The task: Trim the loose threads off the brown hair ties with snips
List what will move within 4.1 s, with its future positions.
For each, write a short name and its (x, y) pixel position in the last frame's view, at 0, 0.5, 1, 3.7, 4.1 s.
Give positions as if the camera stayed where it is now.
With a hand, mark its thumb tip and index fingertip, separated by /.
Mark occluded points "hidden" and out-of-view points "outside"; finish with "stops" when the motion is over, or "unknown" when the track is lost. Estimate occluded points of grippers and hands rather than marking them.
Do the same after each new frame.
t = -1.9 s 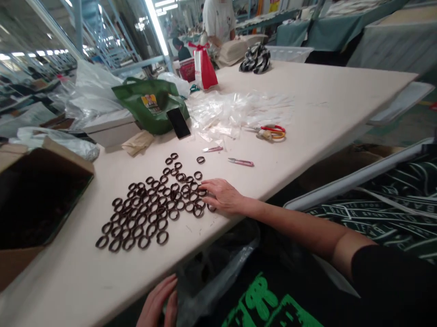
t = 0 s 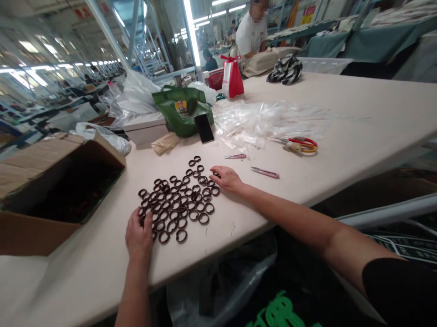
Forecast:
pile of brown hair ties: (178, 202) (179, 210) (180, 220) (176, 211) (174, 213)
left hand: (148, 214)/(139, 210) (156, 224)/(155, 214) (159, 230)/(165, 221) (128, 305)/(132, 295) (165, 223)/(165, 214)
right hand: (211, 178)/(210, 174) (194, 204)/(189, 198) (198, 213)/(190, 212) (192, 183)/(189, 179) (188, 211)/(185, 206)

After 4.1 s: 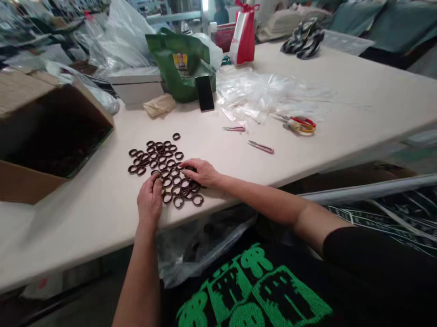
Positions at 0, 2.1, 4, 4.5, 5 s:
pile of brown hair ties: (167, 173) (170, 177) (154, 154) (162, 161) (164, 171)
right hand: (182, 173)/(179, 168) (185, 189)/(182, 183) (174, 195)/(167, 183) (157, 140)/(155, 134) (159, 162)/(159, 165)

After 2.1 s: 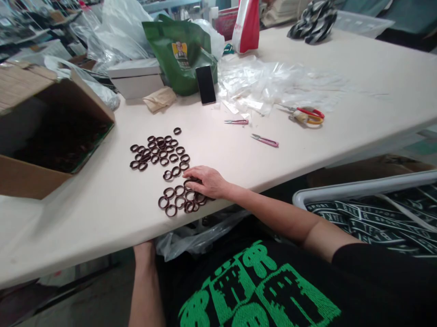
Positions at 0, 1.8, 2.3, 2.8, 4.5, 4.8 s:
pile of brown hair ties: (171, 173) (153, 149) (163, 157) (166, 167) (159, 175) (164, 182)
clear plastic bag: hidden hidden hidden (198, 234) hidden (189, 244)
right hand: (186, 185)/(183, 179) (175, 191)/(168, 179) (157, 135)/(155, 129) (160, 158)/(160, 161) (134, 161)/(140, 164) (154, 171)/(154, 174)

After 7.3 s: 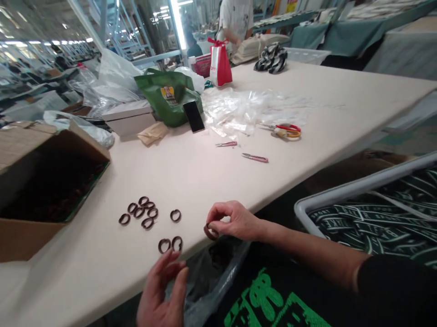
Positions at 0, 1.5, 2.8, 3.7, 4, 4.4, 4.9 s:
pink thread snips: (255, 158) (254, 156) (249, 176) (221, 238) (221, 239) (222, 240) (238, 193)
brown hair tie: (211, 232) (205, 231) (203, 245) (209, 243) (210, 244) (211, 246) (210, 250)
right hand: (211, 225)/(211, 226) (254, 158)/(254, 156) (245, 179)/(243, 180) (217, 241)/(222, 243) (217, 242)/(224, 243) (218, 242)/(225, 244) (229, 201)/(230, 206)

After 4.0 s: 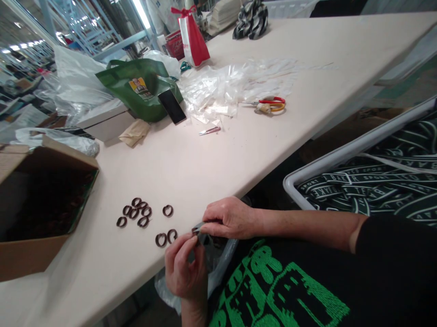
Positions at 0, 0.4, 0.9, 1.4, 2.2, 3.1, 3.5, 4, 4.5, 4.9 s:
pink thread snips: (206, 227) (207, 228) (217, 181) (225, 157) (225, 156) stops
pile of brown hair ties: (140, 214) (140, 214) (140, 214) (140, 214) (138, 212) (149, 213) (161, 215) (168, 211) (168, 207) (174, 211)
left hand: (194, 239)/(196, 240) (196, 239)/(198, 240) (195, 244)/(195, 243) (211, 258)/(215, 254) (142, 225)/(144, 224) (118, 211)/(118, 208) (146, 191)/(149, 188) (131, 226)/(143, 215) (176, 217)/(170, 205) (191, 227)/(186, 214)
right hand: (201, 231)/(211, 230) (202, 231)/(211, 231) (207, 191)/(213, 195) (221, 159)/(228, 162) stops

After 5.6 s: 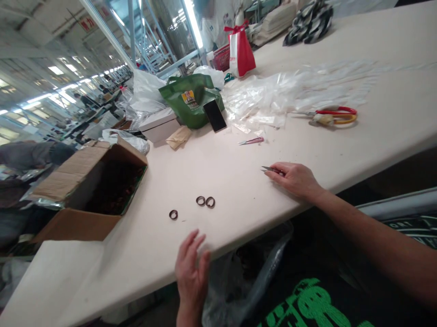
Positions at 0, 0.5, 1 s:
left hand: (205, 251)/(204, 237) (210, 201)/(206, 194) (246, 277)/(247, 263)

